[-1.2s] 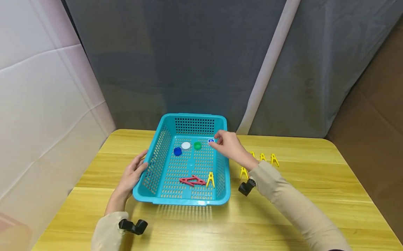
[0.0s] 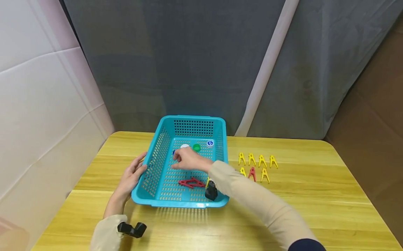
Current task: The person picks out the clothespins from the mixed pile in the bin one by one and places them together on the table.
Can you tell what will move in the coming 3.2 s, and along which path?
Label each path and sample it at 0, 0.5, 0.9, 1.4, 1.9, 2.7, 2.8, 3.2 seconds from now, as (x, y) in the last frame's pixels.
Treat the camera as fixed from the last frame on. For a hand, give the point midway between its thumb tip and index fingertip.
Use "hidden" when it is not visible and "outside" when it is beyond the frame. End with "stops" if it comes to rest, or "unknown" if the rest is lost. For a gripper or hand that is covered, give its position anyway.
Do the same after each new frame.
red clothespin: (186, 183) (186, 183) (188, 184) (182, 179) (181, 174) (175, 165) (175, 162) (176, 154)
right hand: (165, 164) (166, 176) (173, 185) (168, 178) (167, 169) (171, 168) (170, 167) (168, 159)

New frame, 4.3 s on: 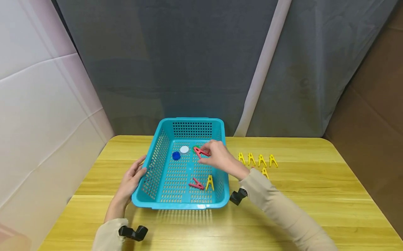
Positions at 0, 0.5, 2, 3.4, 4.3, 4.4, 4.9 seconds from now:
red clothespin: (201, 153) (213, 156) (270, 174) (278, 176) hidden hidden hidden
right hand: (190, 157) (203, 160) (259, 176) (267, 179) (246, 156) (240, 154) (215, 146)

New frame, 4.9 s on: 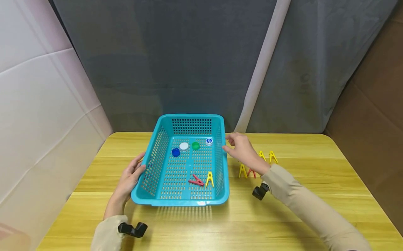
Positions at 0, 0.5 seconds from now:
right hand: (215, 143) (192, 141)

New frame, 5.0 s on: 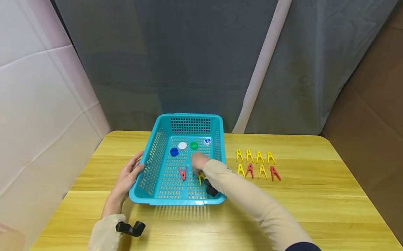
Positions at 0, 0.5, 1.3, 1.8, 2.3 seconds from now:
yellow clothespin: (201, 178) (192, 168) (187, 160) (186, 148) hidden
right hand: (189, 170) (181, 159) (183, 163) (182, 154) unknown

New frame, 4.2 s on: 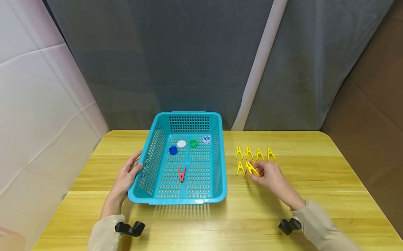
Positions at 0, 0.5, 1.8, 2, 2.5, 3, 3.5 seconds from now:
yellow clothespin: (251, 169) (254, 184) (253, 189) (253, 189) (253, 189) (253, 189) hidden
right hand: (243, 172) (245, 187) (243, 179) (241, 166) (222, 147) (191, 143) unknown

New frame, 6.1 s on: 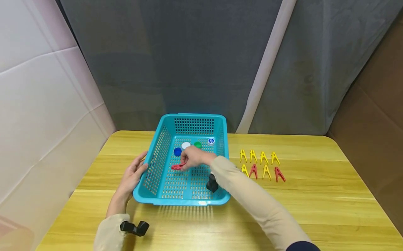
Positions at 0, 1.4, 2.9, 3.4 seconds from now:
red clothespin: (178, 167) (204, 153) (266, 184) hidden
right hand: (175, 168) (199, 157) (256, 188) unknown

